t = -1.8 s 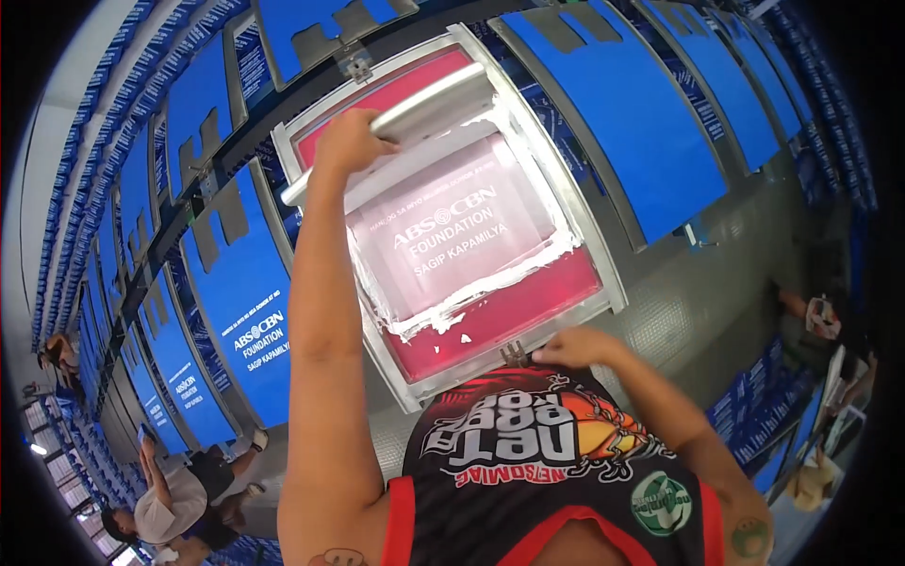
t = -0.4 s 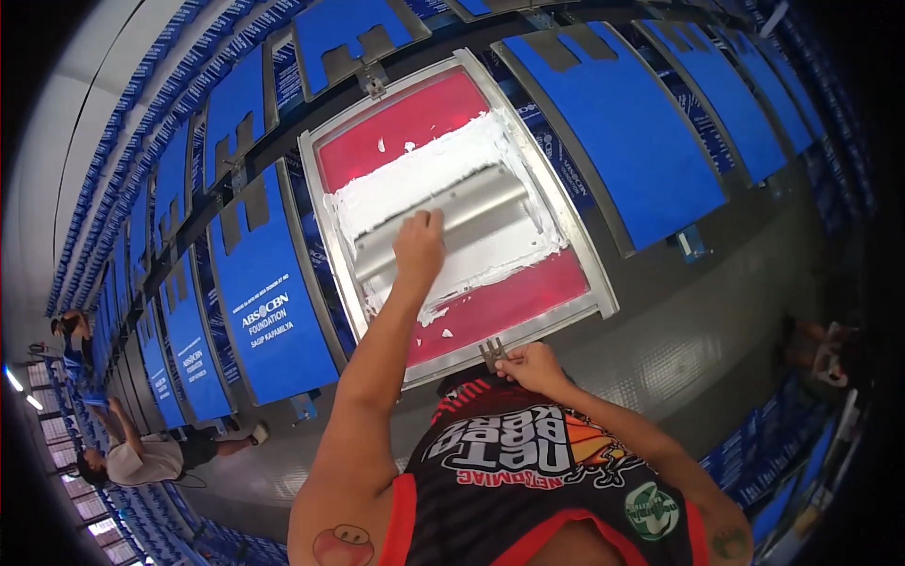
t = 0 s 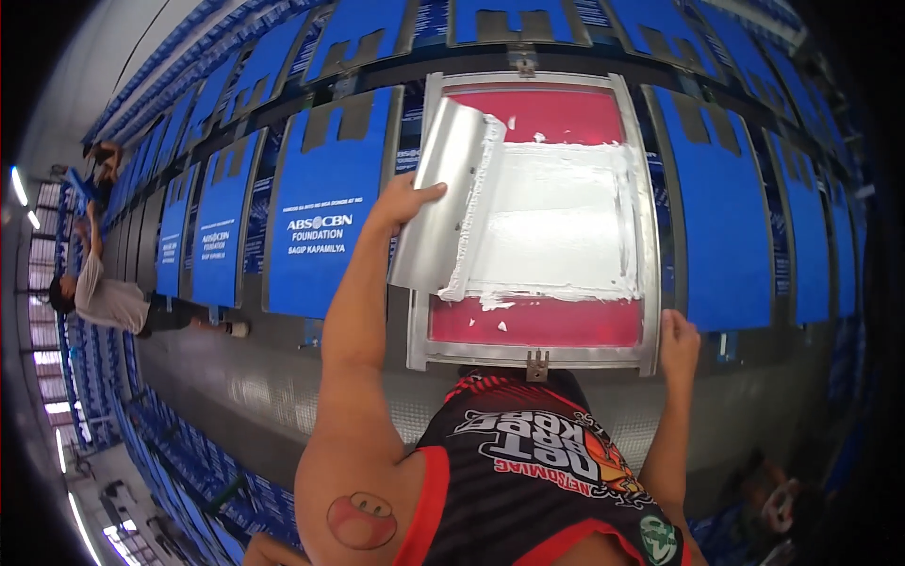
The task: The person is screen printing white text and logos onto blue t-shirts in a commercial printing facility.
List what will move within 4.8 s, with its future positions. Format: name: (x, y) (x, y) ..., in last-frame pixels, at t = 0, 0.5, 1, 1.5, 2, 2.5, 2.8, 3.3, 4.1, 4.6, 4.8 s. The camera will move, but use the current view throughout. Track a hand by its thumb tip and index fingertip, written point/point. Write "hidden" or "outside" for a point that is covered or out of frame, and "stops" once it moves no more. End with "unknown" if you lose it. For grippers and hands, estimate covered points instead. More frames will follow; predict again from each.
aluminum printing screen with red mesh: (534, 219) (525, 214) (542, 209) (543, 212) (552, 215) (533, 214) (533, 214) (533, 214) (533, 214) (538, 223) (534, 225)
metal squeegee: (447, 195) (442, 204) (458, 201) (454, 205) (538, 195) (542, 285) (535, 301) (539, 300) (536, 160) (549, 126) (541, 145)
left hand: (448, 189)/(438, 186) (437, 204)/(436, 194) (445, 194)/(443, 191) (449, 199)/(447, 190) (522, 225)/(515, 191) (527, 290)/(535, 270) (466, 305)/(469, 295) (461, 285)/(465, 275) (471, 176)/(462, 156) (534, 142)/(527, 118) (534, 153)/(533, 132)
right hand: (657, 314)/(661, 318) (657, 303)/(645, 313) (657, 301)/(646, 309) (630, 336)/(641, 330) (547, 373)/(544, 377) (600, 324)/(615, 299) (615, 298)/(615, 298) (621, 285)/(617, 280) (615, 169)/(612, 161) (531, 375)/(535, 385) (530, 375)/(524, 379)

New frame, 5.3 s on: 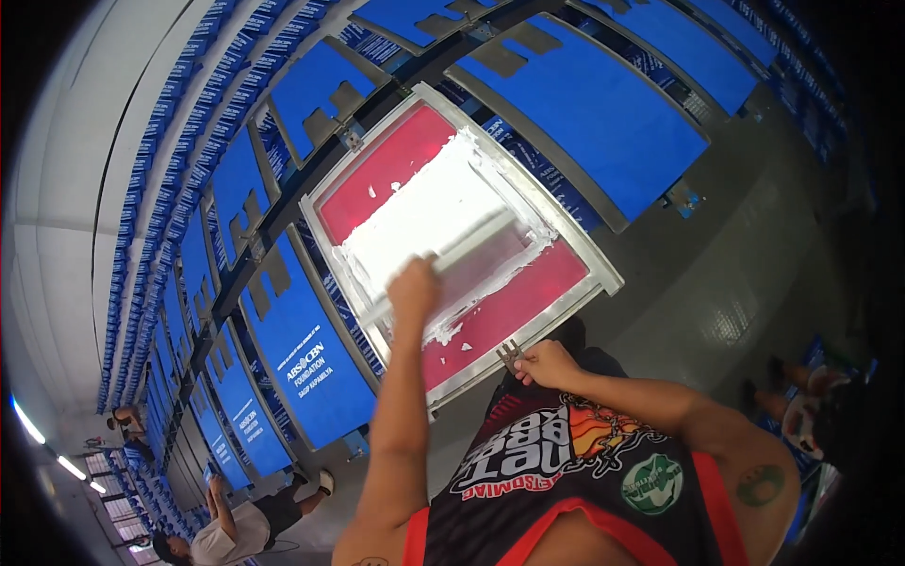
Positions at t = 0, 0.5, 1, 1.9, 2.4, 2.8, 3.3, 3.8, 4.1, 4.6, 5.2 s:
aluminum printing screen with red mesh: (444, 243) (440, 250) (445, 245) (572, 143) (571, 145) (577, 139) (587, 112) (587, 112) (587, 112) (587, 112) (587, 131)
metal squeegee: (441, 265) (420, 234) (359, 292) (502, 161) (519, 132) (579, 119) (628, 161) (558, 96) (624, 150) (613, 141) (535, 66)
left hand: (436, 279)/(431, 259) (410, 242)/(410, 225) (347, 292)/(349, 291) (494, 157)/(489, 160) (528, 133)/(511, 129) (570, 130)/(571, 111) (628, 171)/(620, 155) (525, 134)/(518, 131) (573, 187)/(567, 179) (565, 178)/(564, 172) (539, 78)/(524, 67)
right hand: (518, 365)/(519, 370) (520, 369)/(522, 373) (575, 231)/(595, 230) (689, 129)/(688, 149) (693, 168)/(695, 172) (677, 230)/(678, 239) (672, 129)/(663, 108) (608, 81)/(604, 73) (655, 110)/(652, 111) (644, 108)/(640, 107) (684, 208)/(690, 223)

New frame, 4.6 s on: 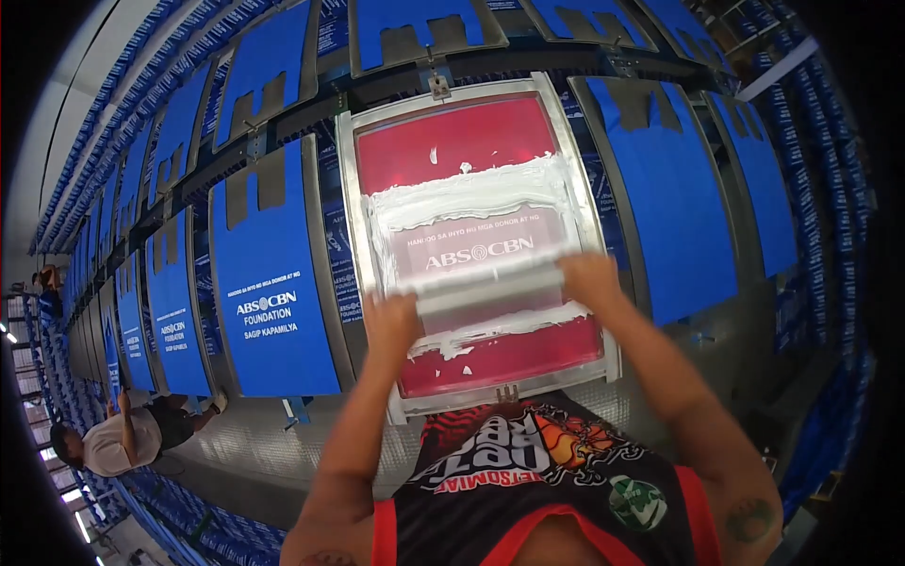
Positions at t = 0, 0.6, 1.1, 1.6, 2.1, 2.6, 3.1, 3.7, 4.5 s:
aluminum printing screen with red mesh: (474, 241) (479, 255) (488, 279) (484, 247) (483, 249) (476, 251) (626, 233) (632, 227) (626, 220)
metal squeegee: (488, 290) (458, 158) (451, 158) (493, 342) (481, 257) (388, 270) (547, 231) (572, 225) (633, 205)
left hand: (405, 306)/(407, 300) (450, 178)/(446, 153) (441, 177)/(443, 151) (478, 340)/(488, 329) (475, 258)/(481, 239) (376, 269)/(375, 266) (536, 228)/(524, 221) (571, 221)/(555, 218) (635, 230)/(612, 207)
right hand: (563, 266)/(560, 260) (510, 400)/(520, 406) (511, 419)/(503, 419) (503, 401)/(500, 403) (513, 403)/(519, 404) (621, 302)/(606, 312) (703, 291)/(688, 300) (710, 272)/(699, 282) (653, 342)/(647, 345)

